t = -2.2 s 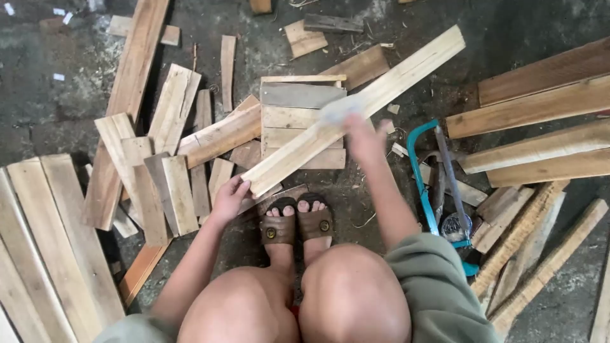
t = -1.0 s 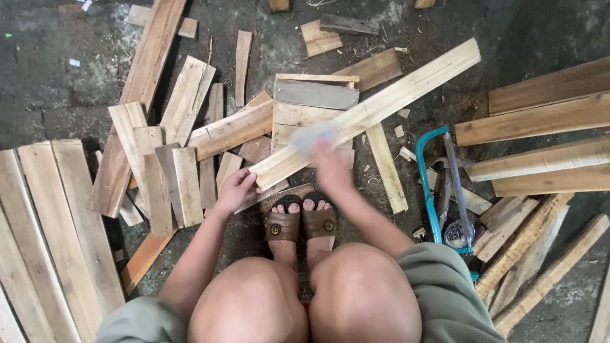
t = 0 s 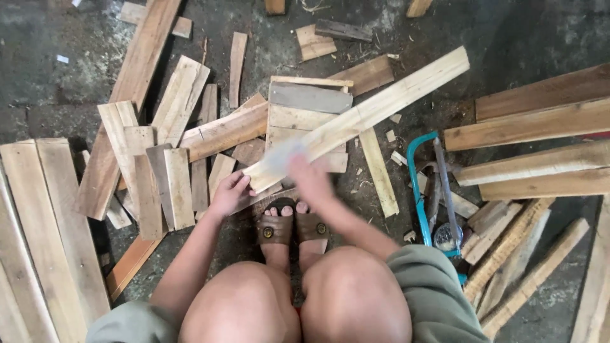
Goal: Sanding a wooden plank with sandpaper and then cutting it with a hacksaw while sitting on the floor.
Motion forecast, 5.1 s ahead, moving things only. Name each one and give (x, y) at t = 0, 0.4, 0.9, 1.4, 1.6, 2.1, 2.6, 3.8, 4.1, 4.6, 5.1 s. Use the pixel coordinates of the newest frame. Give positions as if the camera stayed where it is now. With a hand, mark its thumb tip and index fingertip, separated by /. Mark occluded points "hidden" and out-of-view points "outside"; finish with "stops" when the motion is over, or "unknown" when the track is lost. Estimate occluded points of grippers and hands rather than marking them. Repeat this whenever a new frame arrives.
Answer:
long pale wooden plank: (356, 120) (357, 122) (325, 134) (260, 185) (256, 187) (259, 189) (258, 190) (248, 192) (256, 190) (252, 190) (255, 186)
piece of sandpaper: (284, 157) (364, 121) (278, 167) (368, 127) (274, 196) (299, 162) (280, 187) (389, 128) (299, 180) (350, 133) (347, 132)
left hand: (247, 176)/(251, 174) (249, 177)/(250, 175) (224, 197)/(219, 197) (144, 242)/(152, 245) (159, 243)/(147, 255) (164, 245)/(150, 261) (164, 247)/(151, 260) (154, 240)/(121, 246) (158, 236)/(127, 243) (154, 235)/(123, 241) (154, 232)/(124, 235)
right hand: (302, 174)/(294, 164) (366, 147)/(361, 134) (298, 178)/(284, 170) (369, 147)/(363, 140) (291, 210)/(277, 196) (311, 173)/(301, 164) (302, 204)/(285, 188) (386, 147)/(384, 137) (316, 193)/(304, 180) (358, 155)/(336, 138) (347, 150)/(343, 143)

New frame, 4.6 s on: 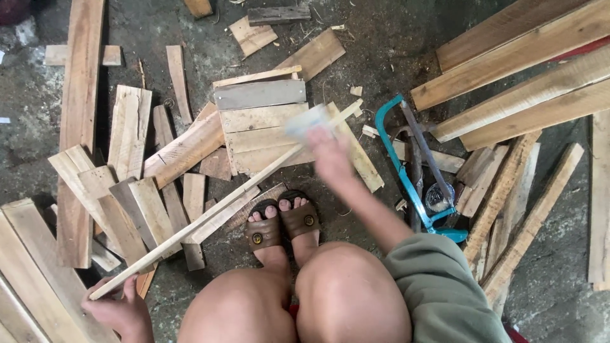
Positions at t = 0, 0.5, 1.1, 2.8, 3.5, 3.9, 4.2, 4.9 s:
long pale wooden plank: (227, 201) (229, 197) (255, 186) (287, 186) (273, 189) (259, 197) (239, 188) (248, 185)
piece of sandpaper: (309, 123) (306, 122) (335, 126) (331, 135) (322, 132) (305, 151) (329, 113) (351, 92)
left hand: (134, 271)/(101, 286) (133, 268)/(101, 279) (149, 253)/(123, 256) (193, 337)/(207, 324) (175, 267)/(188, 260) (160, 277)/(168, 265) (143, 277)/(153, 272) (163, 265)/(174, 257)
right hand: (321, 143)/(296, 131) (309, 141)/(306, 133) (338, 153)/(334, 133) (336, 159)/(329, 139) (332, 147)/(327, 136) (317, 167)/(310, 155) (340, 137)/(330, 119) (345, 121)/(345, 103)

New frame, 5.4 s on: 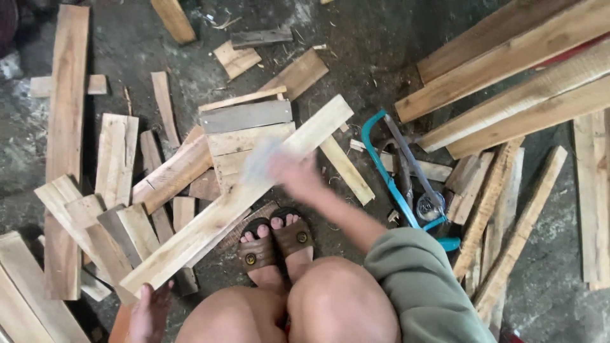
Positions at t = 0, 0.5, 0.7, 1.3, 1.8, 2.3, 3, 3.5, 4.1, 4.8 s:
long pale wooden plank: (237, 198) (251, 211) (253, 197) (231, 179) (259, 172) (266, 171) stops
piece of sandpaper: (263, 160) (255, 198) (318, 136) (284, 133) (275, 143) (297, 136) (202, 231) (213, 214) (209, 210) (215, 207)
left hand: (142, 287)/(154, 278) (142, 285)/(150, 282) (169, 264)/(175, 266) (177, 244)/(193, 250) (189, 240)/(200, 247) (188, 243)/(199, 250) stops
right hand: (286, 164)/(292, 154) (279, 200)/(274, 190) (323, 161)/(348, 150) (281, 154)/(294, 145) (275, 165)/(272, 150) (287, 158)/(296, 150) (229, 228)/(216, 219) (228, 219)/(213, 215) (230, 203)/(215, 203) (238, 204)/(225, 199)

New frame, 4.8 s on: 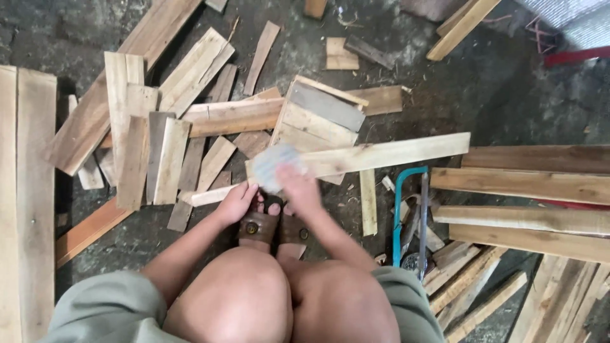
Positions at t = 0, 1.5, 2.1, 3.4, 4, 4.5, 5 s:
long pale wooden plank: (358, 157) (359, 157) (364, 155) (368, 153) (349, 156) (245, 171) (253, 168)
piece of sandpaper: (276, 167) (321, 164) (292, 155) (322, 142) (322, 155) (359, 156) (386, 149)
left hand: (260, 185)/(261, 196) (259, 171)/(259, 173) (259, 185)/(256, 187) (257, 190)/(255, 191) (240, 193)/(241, 191) (113, 196)/(118, 199) (141, 198)/(134, 191)
right hand: (296, 175)/(288, 164) (326, 172)/(331, 165) (314, 170)/(303, 161) (330, 162)/(324, 149) (326, 173)/(322, 160) (357, 180)/(354, 163) (378, 168)/(379, 156)

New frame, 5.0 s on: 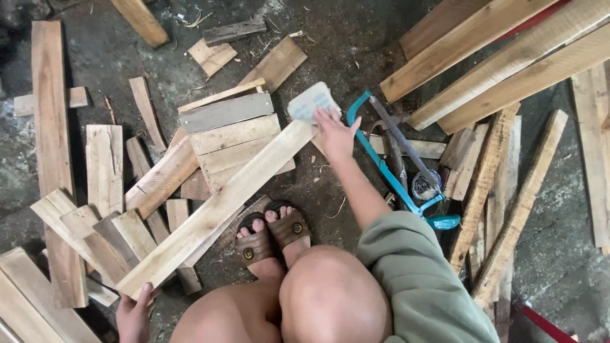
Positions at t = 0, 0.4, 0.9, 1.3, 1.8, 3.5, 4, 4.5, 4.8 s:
long pale wooden plank: (227, 198) (233, 199) (235, 192) (233, 191) (233, 195) hidden hidden (219, 211) (229, 202)
piece of sandpaper: (313, 104) (299, 123) (300, 106) (308, 104) (322, 100) (265, 144) (252, 183) (243, 172) (295, 107)
left hand: (147, 288)/(142, 284) (148, 289)/(144, 288) (149, 287)/(146, 286) (149, 288)/(147, 287) (152, 292)/(151, 295) unknown
right hand: (318, 127)/(312, 115) (312, 140)/(305, 136) (308, 128)/(308, 121) (313, 134)/(311, 119) (331, 125)/(332, 114) (294, 155)/(278, 150) (272, 186)/(258, 182) (261, 165)/(251, 164) (307, 133)/(293, 122)

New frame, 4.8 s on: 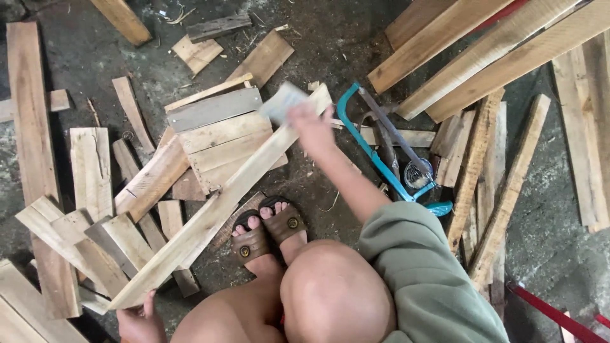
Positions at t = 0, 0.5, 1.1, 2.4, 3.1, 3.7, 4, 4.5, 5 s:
long pale wooden plank: (223, 203) (226, 201) (230, 189) (251, 139) (243, 128) (245, 129) (258, 126) (260, 121) (262, 116)
piece of sandpaper: (284, 104) (342, 55) (335, 156) stops
teal hacksaw: (387, 146) (387, 146) (387, 146) (378, 147) (389, 160) (402, 169) (350, 117) (271, 73) (268, 72)
left hand: (151, 293)/(131, 301) (155, 296)/(140, 304) (151, 284)/(148, 290) (163, 213)/(155, 208) (143, 202)/(127, 178) (139, 191)/(90, 177) (163, 183)/(127, 181) (231, 168)/(224, 139) (233, 158)/(239, 136)
right hand: (297, 130)/(282, 119) (344, 86)/(341, 71) (350, 152)/(353, 141) (394, 202)/(408, 205) (413, 222)/(424, 224) (420, 248)/(420, 259) (375, 204)/(371, 213) (317, 157)/(321, 172) (315, 155)/(320, 170)

